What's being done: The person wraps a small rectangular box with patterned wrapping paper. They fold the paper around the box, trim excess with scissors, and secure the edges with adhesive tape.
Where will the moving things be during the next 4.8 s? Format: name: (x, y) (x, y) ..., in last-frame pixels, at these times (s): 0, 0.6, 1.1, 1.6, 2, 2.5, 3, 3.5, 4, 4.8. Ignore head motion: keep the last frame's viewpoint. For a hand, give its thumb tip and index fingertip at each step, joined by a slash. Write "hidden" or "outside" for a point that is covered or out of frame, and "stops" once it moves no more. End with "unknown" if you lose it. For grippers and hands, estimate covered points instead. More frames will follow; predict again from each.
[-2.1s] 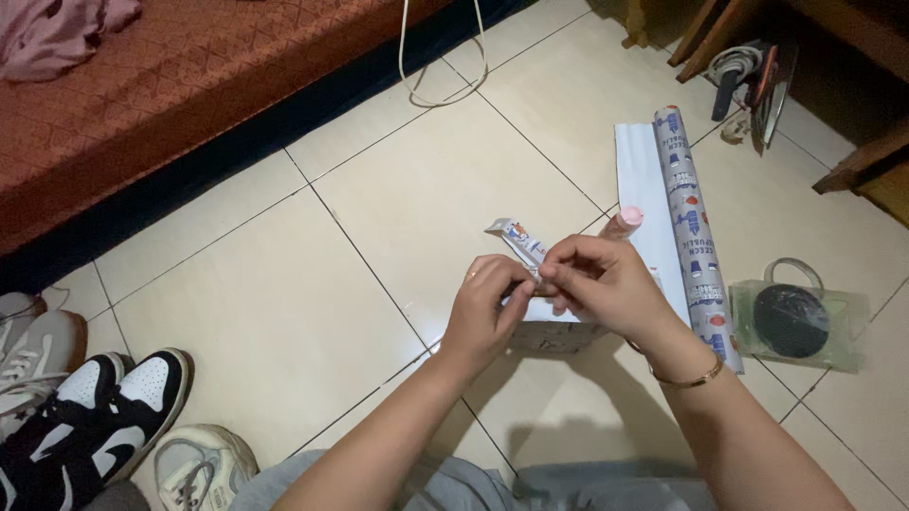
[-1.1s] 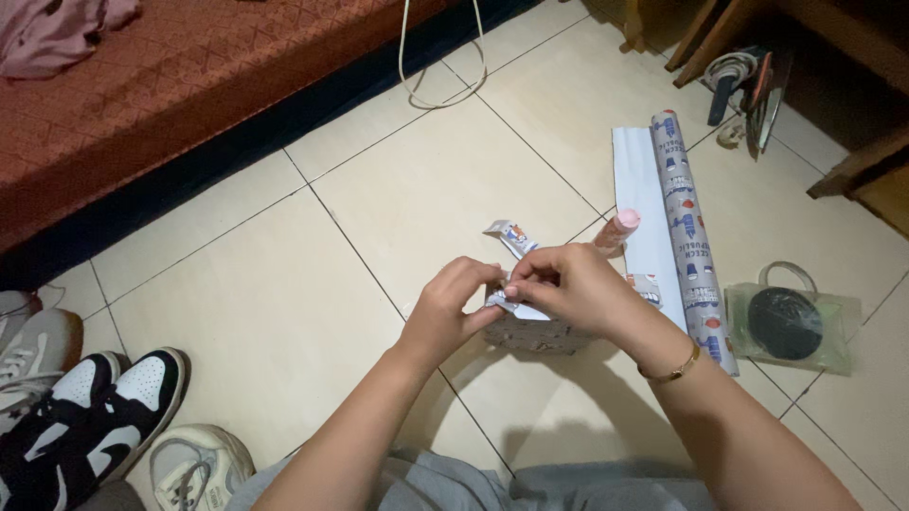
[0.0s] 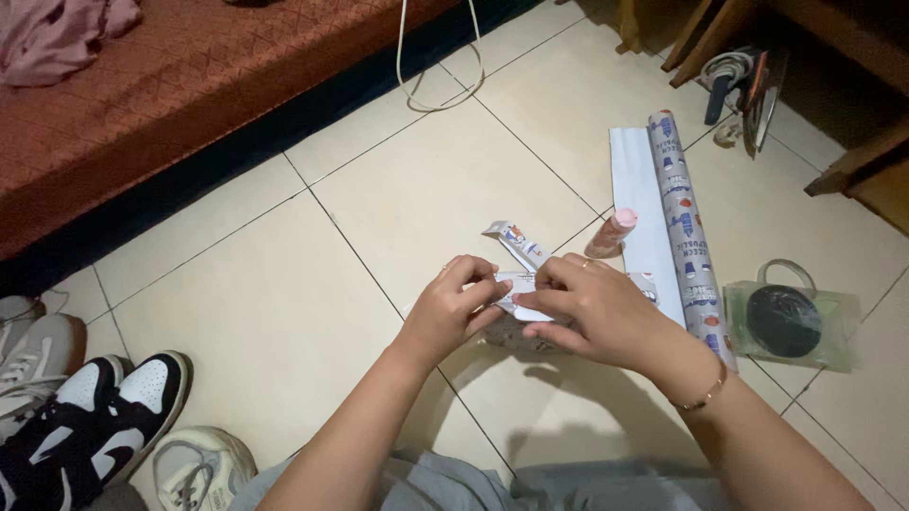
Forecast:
box wrapped in patterned paper: (534, 314) (565, 305) (566, 312) (561, 312) (570, 315) (574, 316) (578, 316) (577, 317) (578, 318) (549, 320)
left hand: (501, 312)/(506, 285) (506, 303)/(517, 286) (518, 292)/(504, 291) (514, 286)/(506, 284) (526, 302)/(541, 291) (541, 302)/(557, 287) (562, 320)/(559, 292) (563, 314)/(548, 301) (566, 323)/(550, 307) (531, 324)/(525, 299)
right hand: (529, 334)/(522, 301) (637, 315)/(637, 290) (638, 302)/(636, 289) (634, 292)/(630, 290) (615, 305)/(610, 298) (629, 317)/(610, 291) (617, 314)/(606, 289) (624, 320)/(625, 296) (620, 322)/(615, 302) (559, 324)/(556, 302)

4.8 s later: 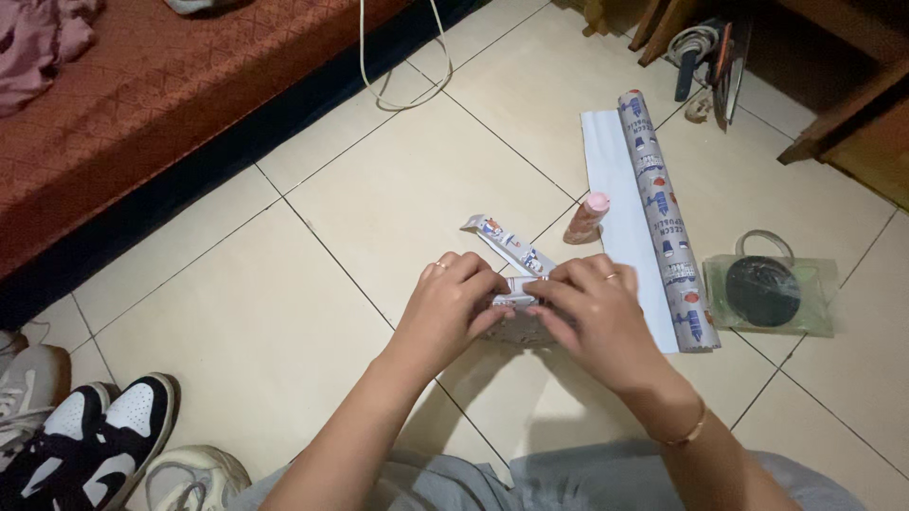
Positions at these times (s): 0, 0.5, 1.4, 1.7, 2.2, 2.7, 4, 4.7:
box wrapped in patterned paper: (525, 311) (520, 313) (564, 302) (568, 303) (563, 304) (542, 303) stops
left hand: (509, 316)/(500, 291) (512, 316)/(496, 299) (535, 310)/(533, 289) (556, 309)/(541, 297) (556, 296)/(540, 278) (551, 295)/(537, 276) (518, 308)/(490, 300) (489, 307)/(466, 312)
right hand: (536, 314)/(531, 292) (530, 313)/(519, 303) (593, 299)/(593, 284) (596, 299)/(597, 286) (601, 295)/(602, 290) (582, 308)/(567, 291) (584, 309)/(572, 288) (576, 302)/(571, 284)

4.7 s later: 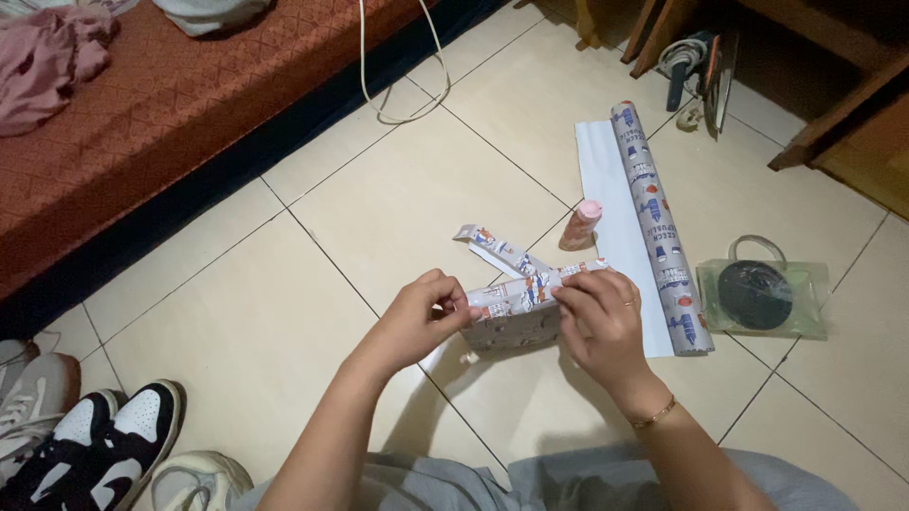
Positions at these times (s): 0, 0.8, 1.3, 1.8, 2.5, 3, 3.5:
left hand: (479, 312)/(457, 318) (483, 315)/(478, 303) (479, 310)/(476, 307) (476, 301)/(477, 288) (524, 287)/(511, 283) (498, 285)/(476, 245) (472, 284)/(484, 274)
right hand: (564, 307)/(558, 290) (570, 314)/(544, 290) (514, 339)/(506, 290) (593, 288)/(589, 260) (536, 296)/(538, 281) (574, 283)/(572, 262) (609, 277)/(580, 267)

